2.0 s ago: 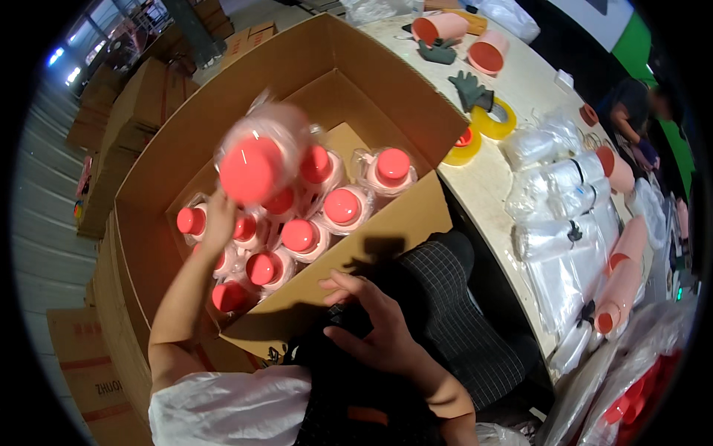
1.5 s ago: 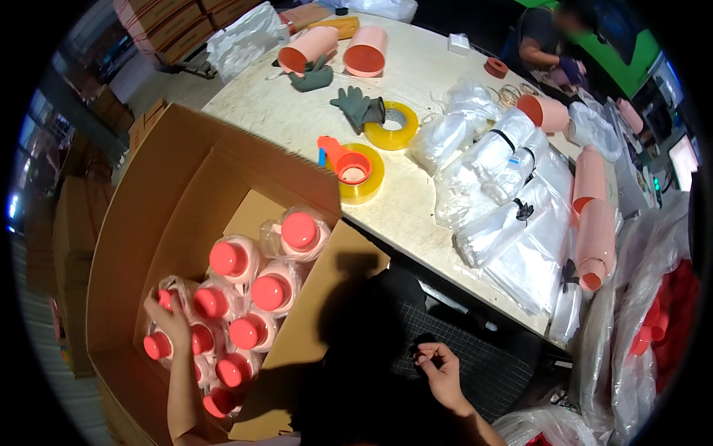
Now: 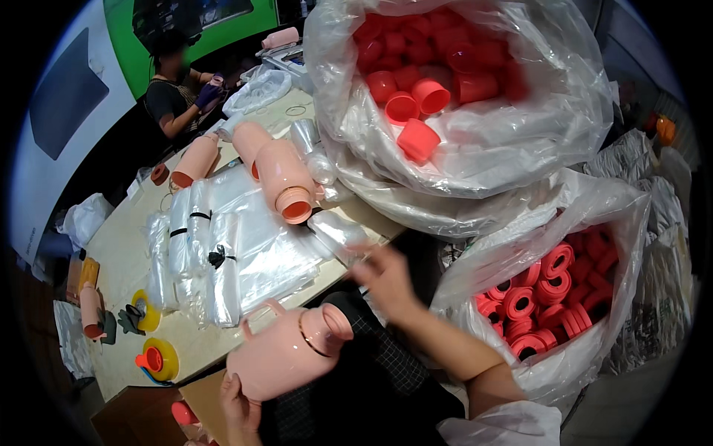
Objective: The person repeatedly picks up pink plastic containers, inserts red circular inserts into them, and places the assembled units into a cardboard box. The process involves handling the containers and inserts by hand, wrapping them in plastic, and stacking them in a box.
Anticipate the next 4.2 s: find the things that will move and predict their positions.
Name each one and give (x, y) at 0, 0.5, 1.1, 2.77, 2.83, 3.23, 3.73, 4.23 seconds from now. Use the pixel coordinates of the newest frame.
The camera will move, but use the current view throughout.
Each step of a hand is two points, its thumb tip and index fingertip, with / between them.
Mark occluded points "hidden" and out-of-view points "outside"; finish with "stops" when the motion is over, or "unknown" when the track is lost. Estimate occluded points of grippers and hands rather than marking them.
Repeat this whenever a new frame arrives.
pink plastic jug: (285, 353) (288, 356) (260, 381) (326, 392) (329, 393) (322, 409) (325, 398) (323, 397)
red cup-shaped cap: hidden (365, 261) (306, 367) hidden hidden hidden (305, 438) (299, 431)
red circular insert: hidden hidden hidden (373, 347) (374, 341) (331, 376) (320, 363) (343, 363)
left hand: (233, 373)/(240, 357) (245, 385)/(251, 374) (229, 408)/(232, 403) (287, 423)/(283, 407) (294, 424)/(289, 406) (317, 424)/(303, 403) (334, 429)/(325, 411) (276, 296)/(276, 297)
right hand: (356, 262)/(345, 249) (411, 222)/(398, 196) (330, 335)/(323, 319) (372, 372)/(373, 345) (370, 363)/(372, 335) (352, 406)/(328, 374) (337, 389)/(321, 358) (325, 351)/(314, 333)

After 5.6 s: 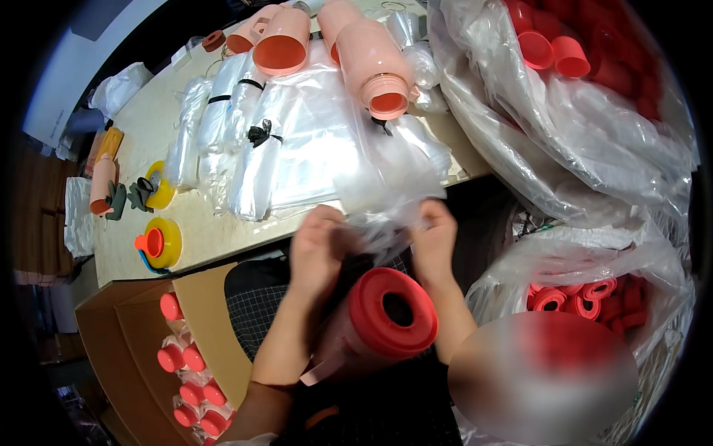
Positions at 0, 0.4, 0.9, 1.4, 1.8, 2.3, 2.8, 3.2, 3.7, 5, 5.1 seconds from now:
pink plastic jug: (351, 346) (351, 346) (173, 346) (177, 380) (173, 387) stops
pink plastic jug: (373, 65) (373, 65) (373, 65) (373, 65) (362, 66) (351, 335) (313, 281) (296, 298) (286, 290) (353, 317) (349, 317)
red cup-shaped cap: hidden (292, 370) (218, 401) (171, 379) (169, 390) stops
red cup-shaped cap: hidden hidden hidden hidden (570, 53) (570, 53) (426, 250) (400, 309) (376, 334) hidden hidden
red circular insert: (392, 312) (392, 312) (122, 325) hidden hidden hidden hidden hidden hidden hidden hidden
clear plastic bag: (384, 195) (371, 248) (177, 327) (185, 379) hidden hidden hidden hidden hidden hidden hidden
left hand: (342, 236)/(338, 231) (308, 286)/(291, 259) (206, 394)/(199, 386) (187, 385)/(188, 386) (178, 352)/(169, 345) (300, 328)/(303, 321) (267, 309)/(271, 291) (240, 321)/(253, 316) (184, 324)/(211, 330) (311, 338)/(312, 315) (306, 336)/(308, 314)
right hand: (408, 219)/(413, 209) (411, 288)/(407, 282) (265, 402)/(233, 373) (316, 274)/(313, 245) (384, 103)/(419, 78) (539, 73)/(559, 68) (464, 206)/(428, 198) (399, 293)/(387, 264) (395, 305)/(371, 297) (543, 295)/(557, 308) (551, 293)/(562, 300)

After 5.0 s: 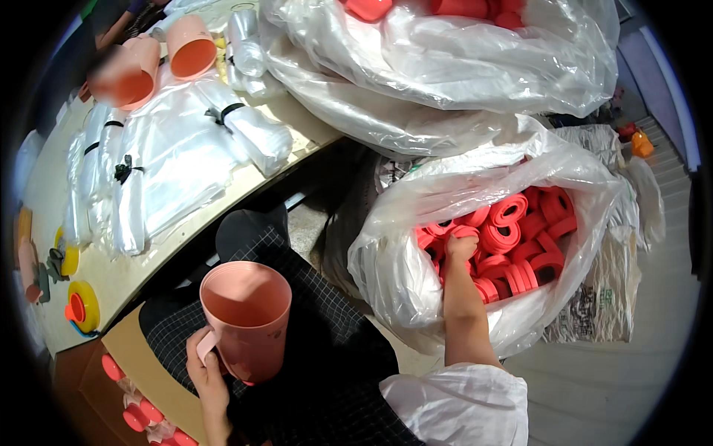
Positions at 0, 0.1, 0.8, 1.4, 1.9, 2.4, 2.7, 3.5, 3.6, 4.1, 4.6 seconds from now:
pink plastic jug: (247, 320) (243, 321) (236, 355) (237, 343) (231, 339) (238, 332) (238, 332) (181, 357) (132, 385) (136, 433) (127, 432)
red cup-shaped cap: hidden hidden hidden (206, 402) (206, 391) hidden hidden hidden (188, 432) (128, 438) (124, 437)
red circular insert: (462, 236) (463, 232) (254, 304) (241, 287) (253, 285) (257, 290) (257, 290) (156, 305) (92, 344) hidden hidden
clear plastic bag: hidden hidden hidden hidden hidden (189, 168) (215, 198) (168, 341) (120, 382) (133, 430) (126, 426)
left hand: (210, 351)/(207, 330) (205, 351)/(205, 330) (226, 360)/(216, 338) (244, 374)/(222, 349) (178, 259)/(181, 258) (175, 174)/(186, 182) (190, 214)/(205, 218) (215, 398)/(188, 390) (192, 423)/(175, 416) (163, 443)/(166, 444) outside
right hand: (450, 233)/(471, 240) (456, 228)/(471, 231) (274, 355)/(244, 312) (250, 328)/(230, 288) (243, 288)/(225, 248) (219, 224)/(222, 215) (237, 212)/(234, 208) (257, 386)/(237, 367) (229, 407)/(203, 389) unknown

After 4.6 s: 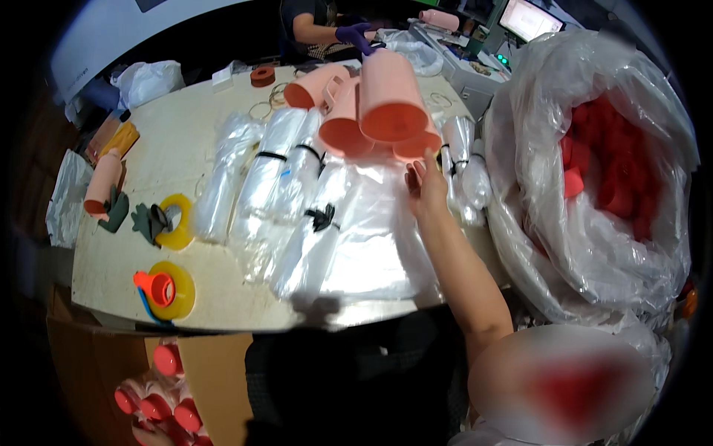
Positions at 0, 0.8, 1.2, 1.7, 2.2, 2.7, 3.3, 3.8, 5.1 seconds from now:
pink plastic jug: (390, 95) (367, 201) (300, 295) (324, 314) (403, 403) (391, 411) (389, 401) (412, 439) (407, 418)
red cup-shaped cap: hidden (578, 186) (578, 186) (530, 282) (481, 390) outside hidden hidden hidden
red circular insert: hidden hidden hidden hidden hidden hidden (560, 369) (442, 407) (437, 392)
left hand: (142, 416)/(131, 412) (376, 343)/(377, 323) (263, 336)/(255, 324) (277, 329)/(290, 319) (327, 419)/(325, 383) (379, 413)/(345, 418) (374, 429)/(361, 398) (363, 430)/(364, 412) (391, 255)/(386, 256)
right hand: (431, 152)/(421, 154) (416, 216)/(418, 217) (545, 193)/(567, 180) (546, 295)/(557, 255) (496, 394)/(498, 372) (452, 404)/(445, 398) (553, 371)/(563, 372) (434, 437)/(444, 405) (432, 361)/(425, 357)

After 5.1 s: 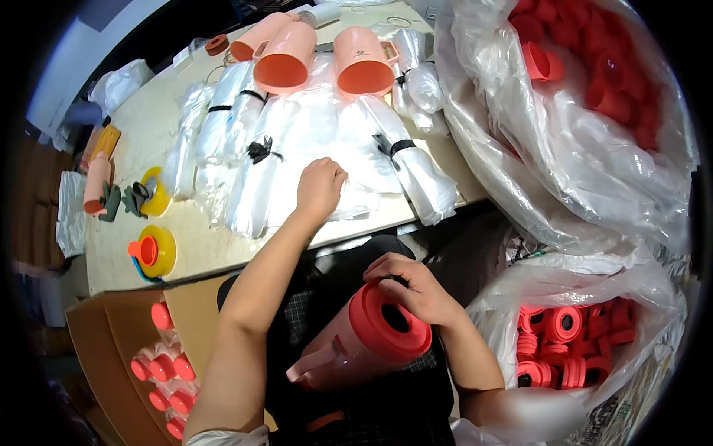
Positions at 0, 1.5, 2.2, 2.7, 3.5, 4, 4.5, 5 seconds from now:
pink plastic jug: (345, 349) (306, 350) (153, 314) (150, 323) stops
pink plastic jug: (362, 64) (362, 64) (362, 64) (369, 58) (366, 333) (335, 316) (287, 323) (353, 344)
red cup-shaped cap: hidden hidden hidden hidden (556, 69) (416, 308) (382, 352) (323, 401)
red circular insert: (390, 321) (342, 285) hidden hidden hidden hidden hidden hidden
clear plastic bag: (340, 167) (321, 327) (157, 314) (154, 323) stops
left hand: (342, 176)/(339, 178) (293, 351)/(261, 327) (164, 331)/(167, 327) (173, 341)/(162, 334) (321, 341)/(324, 336) (276, 312)/(286, 300) (195, 322)/(202, 306) (332, 353)/(318, 318)
right hand: (378, 284)/(373, 279) (370, 351)/(371, 325) (260, 373)/(241, 355) (378, 49)/(378, 57) (532, 72)/(542, 65) (459, 278)/(418, 257) (392, 338)/(391, 324) (570, 362)/(575, 365)

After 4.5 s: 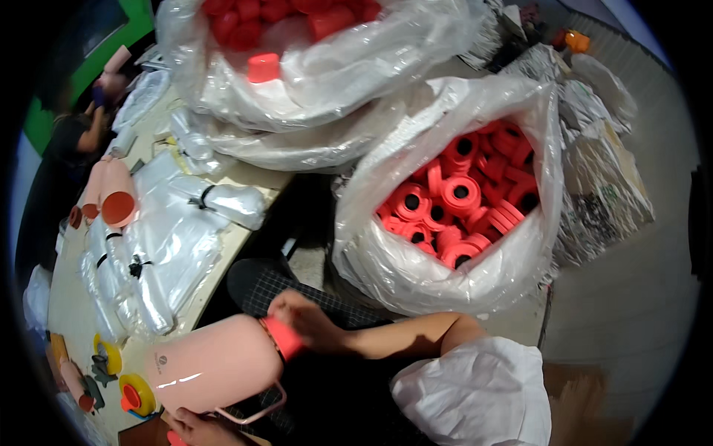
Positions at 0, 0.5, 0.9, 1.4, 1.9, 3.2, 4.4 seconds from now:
pink plastic jug: (215, 365) (275, 346) (273, 344) (234, 386) (257, 376) (246, 341) (242, 365)
red cup-shaped cap: (283, 336) (289, 402) (265, 399) (256, 407) (247, 414) hidden hidden
red circular insert: hidden (504, 213) (393, 199) (264, 326) (295, 315) (266, 311) (231, 313)
clear plastic bag: hidden hidden hidden hidden hidden (188, 248) (239, 341)
left hand: (169, 406)/(170, 396) (254, 362)/(232, 347) (254, 375)/(247, 359) (266, 386)/(256, 371) (303, 396)/(281, 380) (186, 248)/(186, 253) (253, 380)/(214, 377)
right hand: (277, 319)/(272, 311) (496, 212)/(506, 209) (393, 215)/(390, 186) (293, 351)/(264, 325) (208, 240)/(215, 271) (239, 298)/(233, 292) (288, 343)/(272, 321)

